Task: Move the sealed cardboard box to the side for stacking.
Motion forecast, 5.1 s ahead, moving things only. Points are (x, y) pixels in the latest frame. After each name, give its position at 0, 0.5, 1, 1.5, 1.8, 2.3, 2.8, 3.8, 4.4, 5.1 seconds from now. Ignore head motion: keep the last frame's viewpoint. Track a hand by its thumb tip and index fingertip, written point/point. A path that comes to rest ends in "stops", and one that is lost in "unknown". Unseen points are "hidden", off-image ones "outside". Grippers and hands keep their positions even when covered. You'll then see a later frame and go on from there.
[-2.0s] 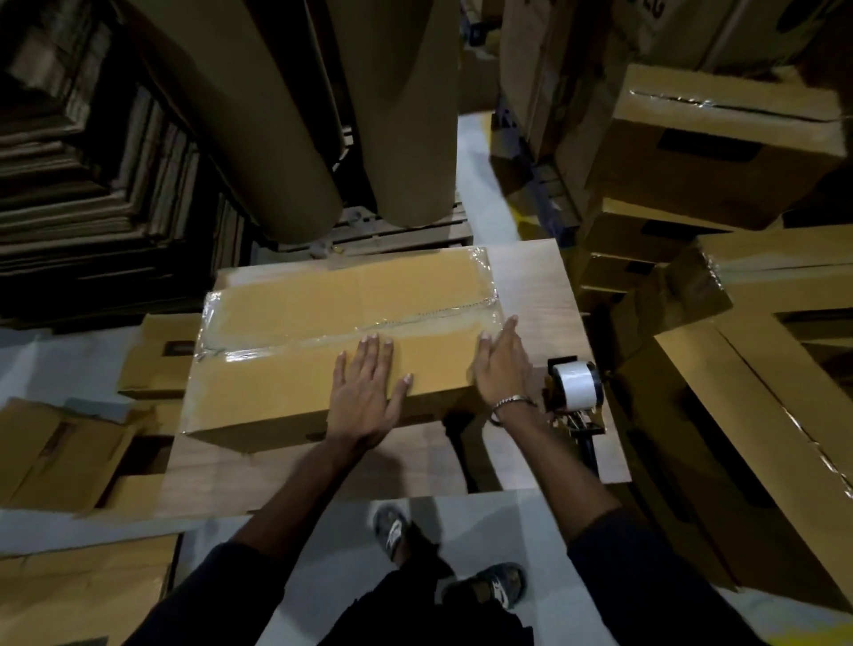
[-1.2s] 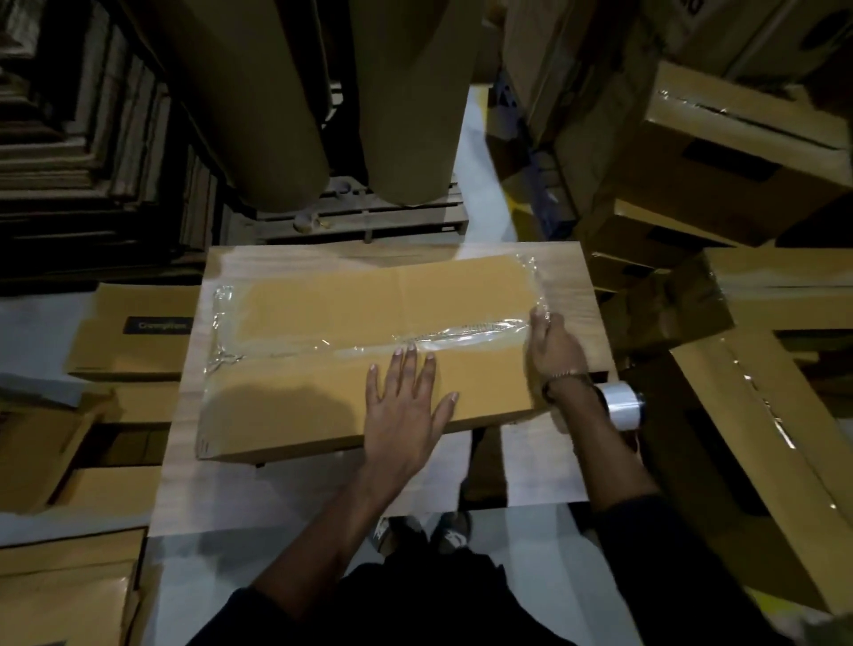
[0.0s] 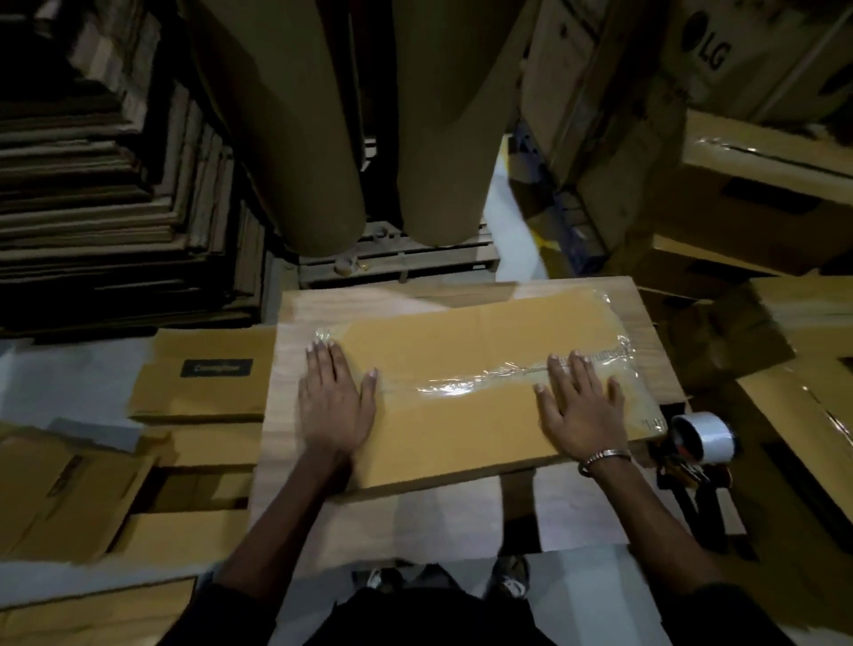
sealed cardboard box with clear tape: (480, 389) (470, 393) (466, 391) (598, 321) outside outside outside outside outside hidden
left hand: (370, 369)/(330, 344) (331, 384)/(311, 359) (326, 410)/(328, 396) (443, 327)/(422, 294) (665, 296)/(660, 267) outside outside outside (800, 528)/(793, 511) outside
right hand: (544, 386)/(557, 355) (542, 383)/(558, 351) (597, 364)/(644, 388) (831, 320)/outside outside outside outside outside outside (403, 629)/(412, 600)

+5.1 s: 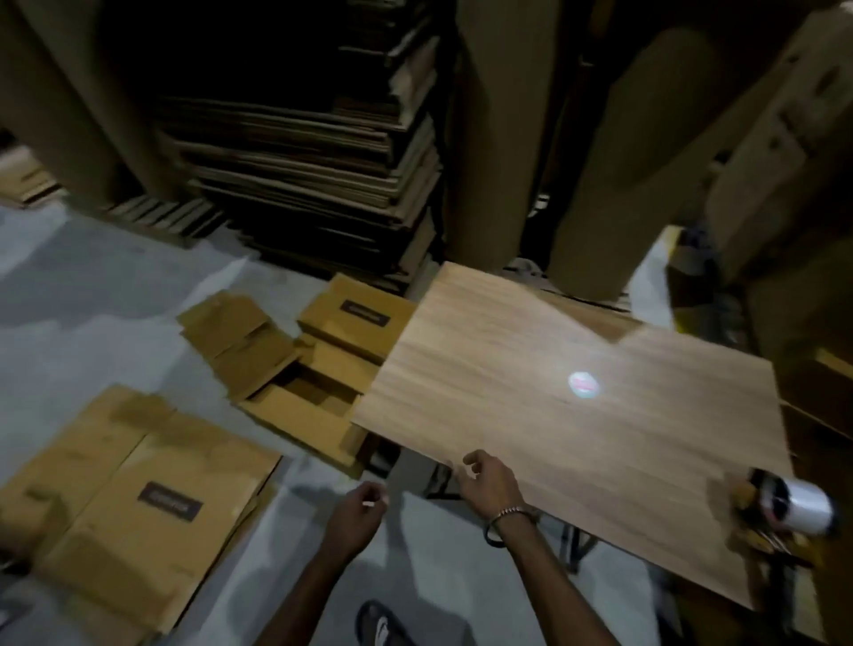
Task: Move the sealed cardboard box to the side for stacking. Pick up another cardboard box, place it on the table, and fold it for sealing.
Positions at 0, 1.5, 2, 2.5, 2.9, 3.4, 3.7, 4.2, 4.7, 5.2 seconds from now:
cardboard box with folding flaps: (240, 344) (240, 344) (229, 334) (227, 334) (213, 299) (257, 246) (330, 234) (500, 305) (549, 343) (565, 346)
left hand: (390, 500)/(390, 496) (143, 315)/(145, 325) (214, 313)/(209, 348) (213, 327)/(210, 335) (152, 304)/(149, 311) (149, 258)/(155, 265) (186, 245)/(197, 248) (374, 273)/(381, 268) (437, 329)/(433, 316) (490, 398)/(478, 356)
right hand: (457, 470)/(467, 466) (216, 281)/(224, 284) (205, 303)/(219, 300) (233, 300)/(239, 299) (224, 262)/(228, 262) (268, 237)/(279, 243) (345, 251)/(357, 256) (562, 366)/(572, 372) (671, 419)/(704, 427) (683, 445)/(717, 415)

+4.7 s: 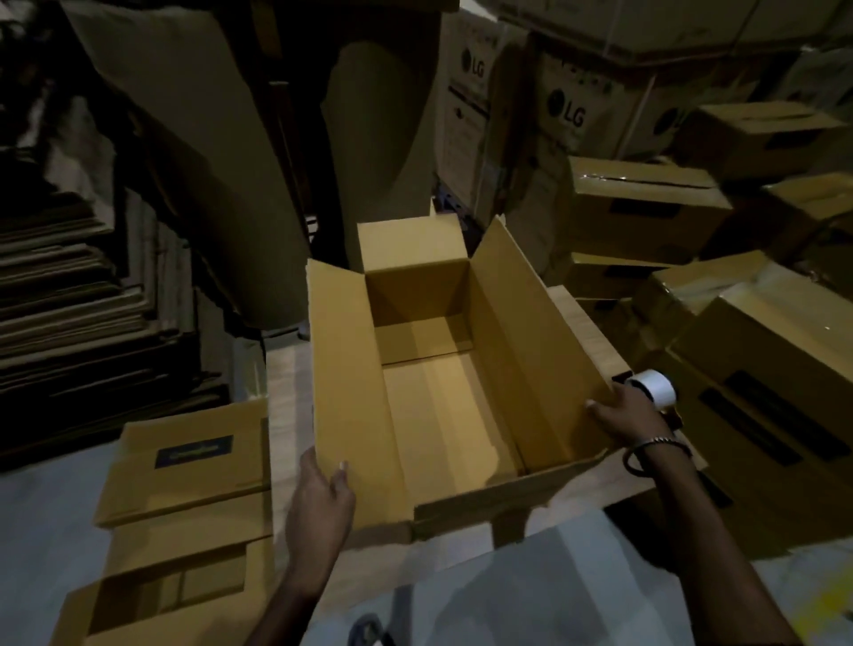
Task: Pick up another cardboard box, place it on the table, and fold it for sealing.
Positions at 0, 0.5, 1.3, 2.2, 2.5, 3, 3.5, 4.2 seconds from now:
cardboard box with folding flaps: (440, 386) (475, 380) (471, 381) (474, 386) (490, 377) (496, 383) (466, 385) (466, 384)
left hand: (339, 466)/(320, 450) (450, 510)/(399, 462) (435, 426)/(338, 412) (411, 377)/(350, 364) (474, 369)/(441, 364) (481, 457)/(476, 413) (464, 454)/(406, 433) (596, 375)/(597, 367)
right hand: (584, 405)/(601, 391) (594, 413)/(596, 371) (504, 335)/(498, 320) (480, 290)/(470, 280) (505, 305)/(496, 291) (579, 337)/(585, 312) (514, 428)/(506, 401) (655, 434)/(649, 427)

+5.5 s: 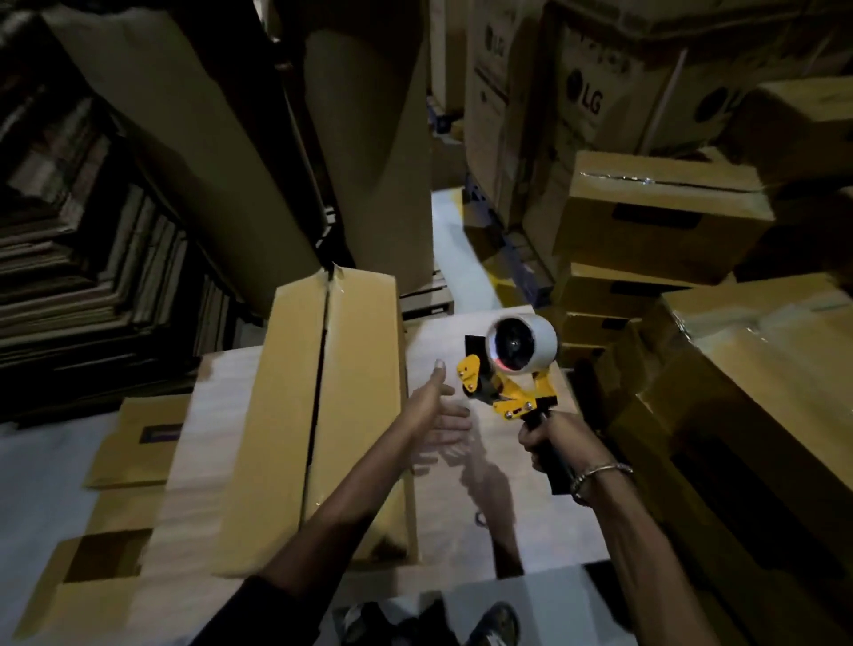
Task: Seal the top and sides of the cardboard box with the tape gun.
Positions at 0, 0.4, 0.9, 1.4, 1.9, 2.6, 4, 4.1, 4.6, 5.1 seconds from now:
cardboard box with folding flaps: (320, 420) (320, 420) (320, 420) (320, 434) (356, 467) (372, 450) stops
yellow and black tape gun: (513, 376) (422, 343) (355, 366) (355, 360) (378, 364) (369, 353) (323, 284) (328, 289) (332, 296) (330, 303)
left hand: (448, 366)/(461, 396) (363, 346)/(382, 351) (290, 345)/(304, 356) (275, 412)/(256, 384) (301, 451)/(287, 420) (314, 374)/(320, 365) (296, 296)/(305, 289) (301, 300)/(314, 293) (312, 307)/(322, 295) (315, 313)/(317, 313)
right hand: (529, 451)/(529, 443) (414, 417)/(415, 400) (321, 432)/(328, 403) (328, 421)/(334, 397) (360, 428)/(358, 406) (353, 421)/(350, 396) (318, 333)/(322, 332) (323, 340)/(326, 339) (325, 342)/(329, 338) (320, 347)/(326, 339)

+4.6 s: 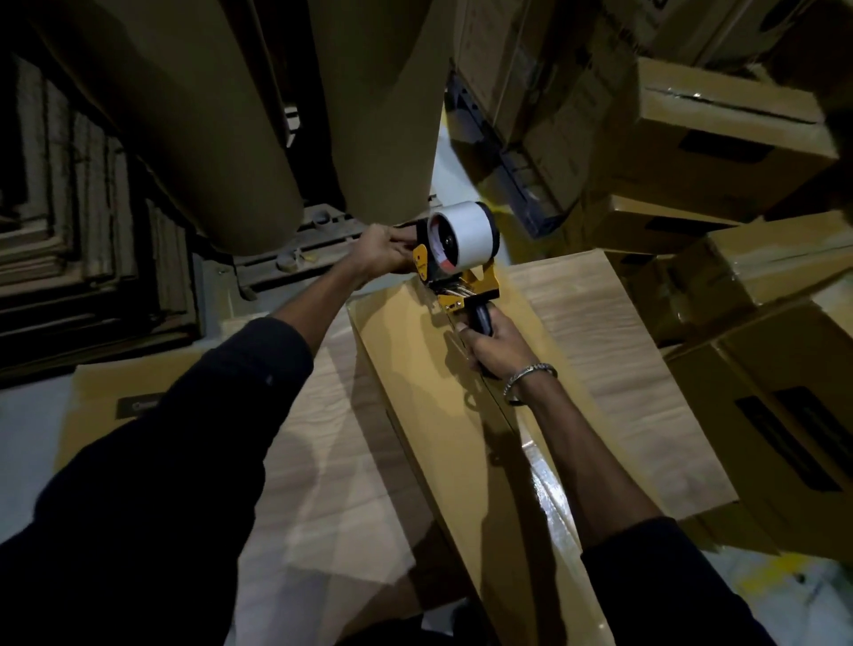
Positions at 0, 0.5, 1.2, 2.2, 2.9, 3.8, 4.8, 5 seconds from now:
cardboard box with folding flaps: (493, 433) (493, 433) (493, 433) (493, 433) (493, 433) (507, 442) (518, 468) (518, 471)
yellow and black tape gun: (460, 261) (454, 270) (449, 272) (485, 337) (510, 368) (530, 417) (564, 474) (563, 479)
left hand: (405, 269)/(411, 252) (412, 278)/(418, 278) (411, 280)/(416, 293) (433, 284)/(432, 265) (451, 311)/(454, 286) (469, 392)/(463, 346) (514, 476)/(513, 431) (511, 475)/(509, 431)
right hand: (457, 323)/(463, 317) (449, 328)/(453, 317) (449, 334)/(460, 335) (495, 407)/(496, 401) (518, 449)/(517, 442) (548, 513)/(541, 497) (581, 562)/(585, 567) (582, 576)/(581, 572)

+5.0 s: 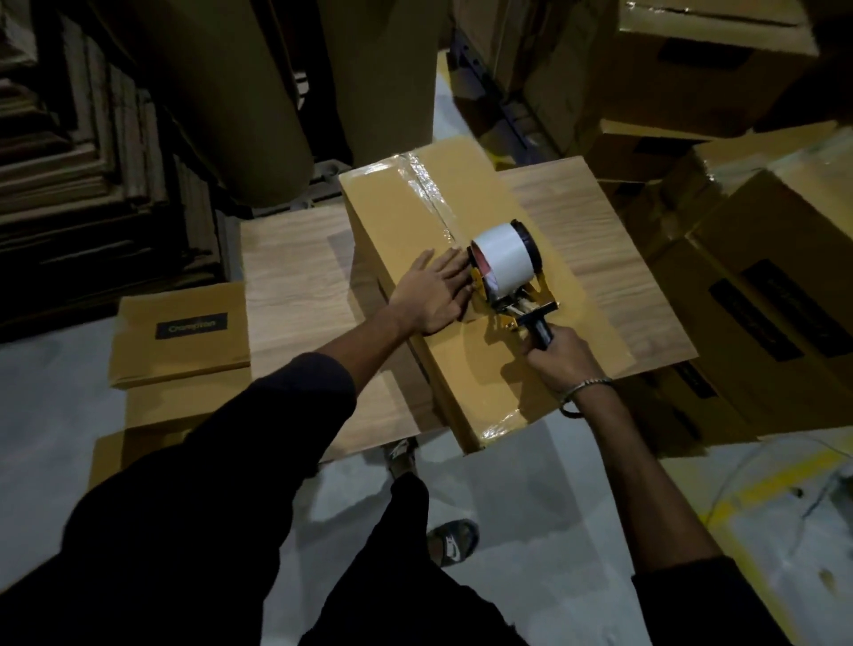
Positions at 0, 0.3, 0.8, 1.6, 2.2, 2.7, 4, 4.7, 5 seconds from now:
cardboard box with folding flaps: (477, 286) (482, 290) (482, 290) (482, 290) (482, 290) (482, 290) (501, 296) (534, 262) (539, 243)
yellow and black tape gun: (510, 280) (542, 324) (562, 345) (601, 400) (628, 423) (631, 445) (700, 309) (612, 316) (531, 304)
left hand: (470, 285)/(473, 262) (471, 284)/(475, 258) (500, 320)/(503, 289) (520, 379)/(544, 345) (548, 396)/(561, 360) (560, 404)/(560, 360) (504, 389)/(453, 339) (454, 296)/(447, 264) (433, 234)/(445, 210)
right hand: (526, 356)/(527, 356) (562, 397)/(560, 398) (588, 427)/(586, 426) (615, 479)/(614, 485) (633, 529)/(626, 523) (616, 545)/(606, 545) (655, 375)/(658, 368) (583, 386)/(589, 366) (494, 351)/(499, 353)

